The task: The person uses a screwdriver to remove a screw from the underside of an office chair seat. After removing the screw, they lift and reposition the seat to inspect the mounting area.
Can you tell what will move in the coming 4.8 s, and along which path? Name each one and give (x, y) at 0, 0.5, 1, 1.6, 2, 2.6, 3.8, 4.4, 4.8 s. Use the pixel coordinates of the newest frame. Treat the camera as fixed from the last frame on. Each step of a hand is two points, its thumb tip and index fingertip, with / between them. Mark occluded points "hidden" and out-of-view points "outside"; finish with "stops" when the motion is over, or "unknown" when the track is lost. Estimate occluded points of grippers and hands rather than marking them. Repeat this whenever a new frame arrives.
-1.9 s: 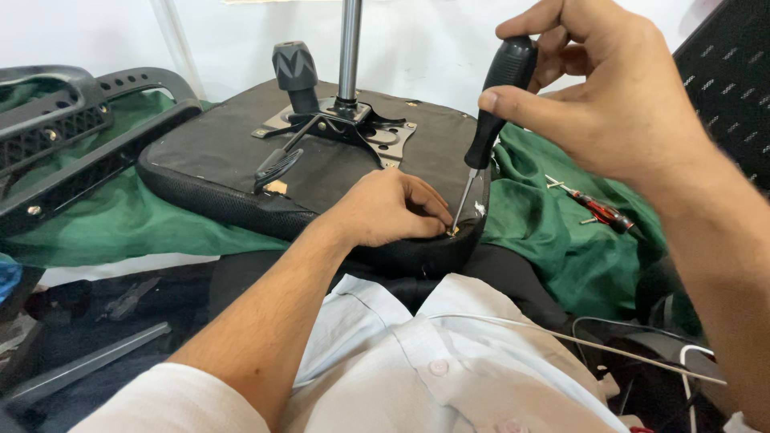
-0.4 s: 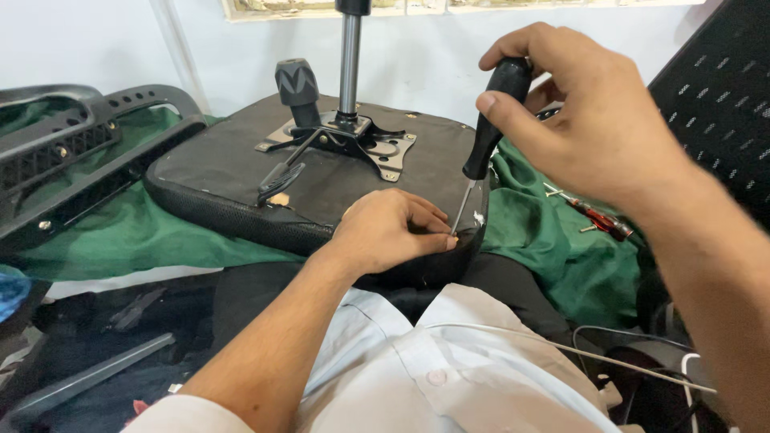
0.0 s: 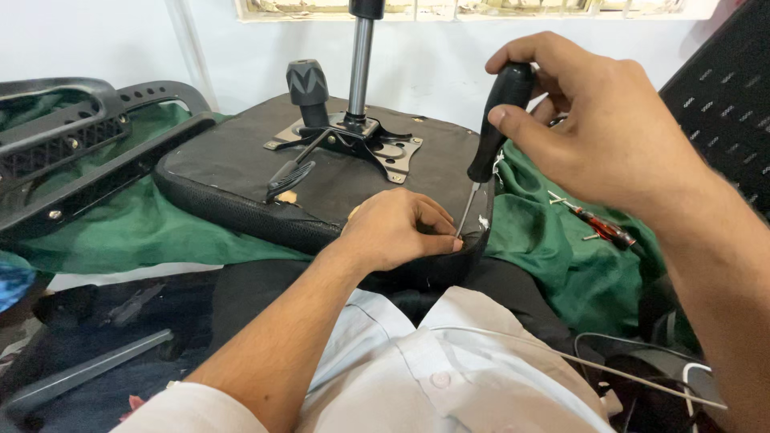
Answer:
black-handled screwdriver: (486, 156) (490, 155) (499, 155) (489, 158) (480, 166) (487, 168) (477, 173) (482, 175) (485, 181)
right hand: (495, 117)/(496, 62) (496, 112)/(517, 62) (493, 109)/(495, 104) (470, 88)/(497, 119) (453, 91)/(472, 126) (490, 66)/(526, 112) (468, 85)/(497, 129) (507, 71)/(496, 124) (478, 104)/(486, 149)

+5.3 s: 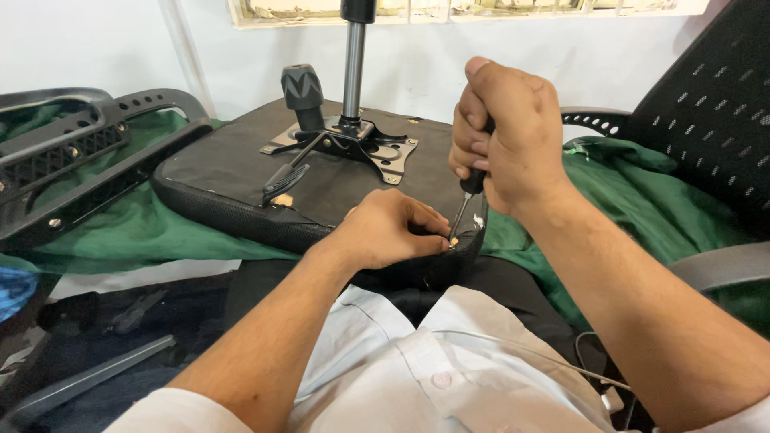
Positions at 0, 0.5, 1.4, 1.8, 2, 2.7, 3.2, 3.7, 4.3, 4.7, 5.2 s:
black-handled screwdriver: (478, 170) (474, 156) (461, 172) (465, 168) (465, 175) (490, 157) (485, 149) (473, 151) (468, 154) (466, 148) (472, 157)
left hand: (439, 248)/(439, 232) (433, 239)/(442, 232) (436, 239)/(442, 234) (438, 242)/(443, 234) (436, 242)/(442, 235) (442, 250)/(446, 234) (443, 249)/(447, 233) (445, 248)/(450, 237) (442, 242)/(440, 234) (428, 266)/(444, 210) (443, 252)/(448, 225)
right hand: (479, 64)/(490, 122) (511, 45)/(468, 85) (481, 91)/(458, 136) (485, 75)/(469, 119) (477, 95)/(465, 151) (530, 54)/(501, 87) (506, 96)/(480, 47) (472, 113)/(464, 64) (480, 120)/(468, 61) (467, 132)/(464, 70) (480, 137)/(464, 64)

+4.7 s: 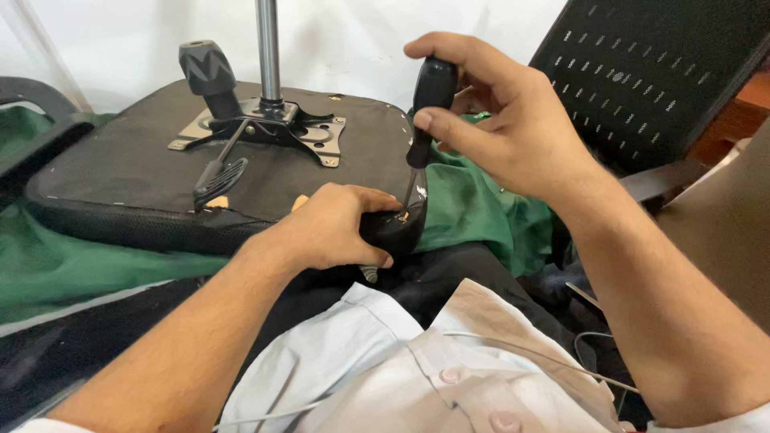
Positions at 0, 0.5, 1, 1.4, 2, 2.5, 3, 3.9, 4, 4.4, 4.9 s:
black-handled screwdriver: (422, 141) (431, 150) (433, 153) (420, 143) (425, 146) (427, 147) (428, 149) (408, 151) (406, 150) (401, 150) (397, 151)
left hand: (389, 265)/(397, 203) (403, 249)/(403, 218) (403, 244)/(407, 227) (399, 241)/(406, 226) (394, 233)/(408, 225) (399, 230)/(407, 222) (399, 227)/(402, 222) (397, 230)/(397, 223) stops
right hand: (422, 122)/(414, 53) (437, 128)/(414, 46) (431, 145)/(427, 74) (438, 125)/(407, 54) (438, 116)/(417, 55) (444, 114)/(421, 52) (447, 114)/(424, 52) (403, 118)/(389, 66) (406, 117)/(396, 65) (391, 127)/(390, 79) (393, 118)/(374, 74)

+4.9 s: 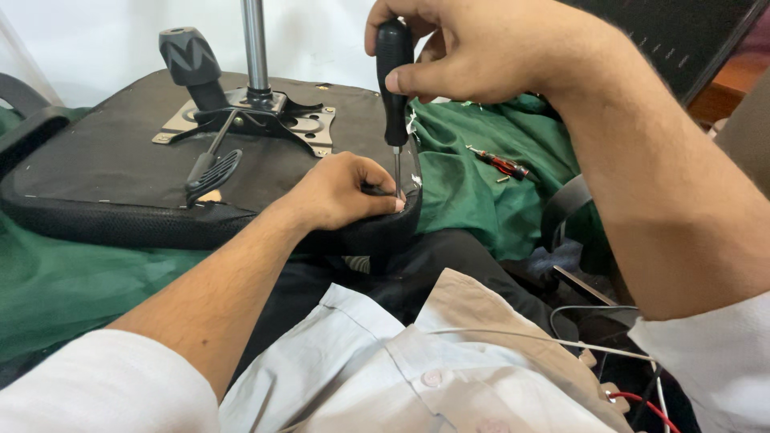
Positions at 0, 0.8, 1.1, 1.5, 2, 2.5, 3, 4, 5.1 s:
black-handled screwdriver: (395, 121) (394, 122) (386, 127) (401, 124) (414, 117) (417, 116) (416, 119) (406, 121) (412, 126)
left hand: (398, 208)/(393, 204) (398, 210)/(393, 203) (398, 208)/(389, 204) (394, 206)/(393, 197) (382, 199)/(389, 194) (389, 201)/(394, 195) (389, 202)/(393, 196) (390, 203)/(392, 197) (397, 210)/(394, 198)
right hand: (391, 86)/(370, 39) (377, 86)/(382, 38) (388, 105)/(350, 58) (402, 90)/(400, 48) (424, 76)/(413, 50) (431, 76)/(420, 49) (415, 87)/(407, 64) (409, 89)/(403, 68) (450, 108)/(431, 60)

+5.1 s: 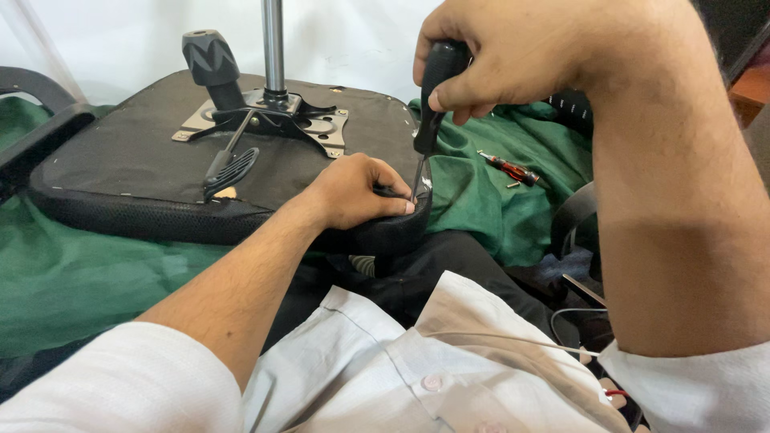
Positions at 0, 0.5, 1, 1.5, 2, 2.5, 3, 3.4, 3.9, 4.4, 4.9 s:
black-handled screwdriver: (427, 131) (427, 131) (426, 124) (409, 122) (397, 123) (403, 124) (417, 121) (407, 120) (415, 119) stops
right hand: (465, 114)/(447, 67) (450, 99)/(444, 68) (415, 77)/(448, 87) (391, 79)/(399, 67) (394, 96)/(388, 55) (408, 89)/(388, 47) (435, 80)/(416, 45) (413, 87)/(395, 59) (422, 84)/(391, 56) (421, 85)/(397, 60) (412, 95)/(419, 67)

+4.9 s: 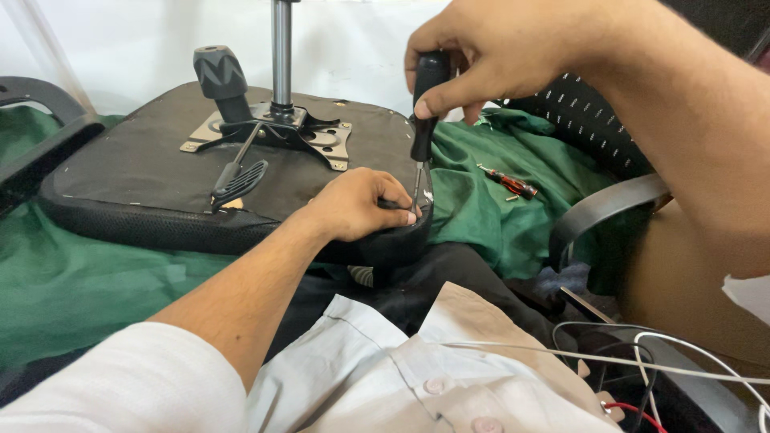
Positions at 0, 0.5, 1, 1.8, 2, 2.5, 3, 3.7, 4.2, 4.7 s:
right hand: (418, 116)/(424, 88) (427, 124)/(410, 104) (411, 107)/(433, 98) (423, 120)/(423, 104) (431, 85)/(437, 93) (408, 89)/(409, 90) (427, 88)/(424, 89) (424, 92)/(451, 88) (432, 101)/(444, 95) (420, 103)/(442, 99)

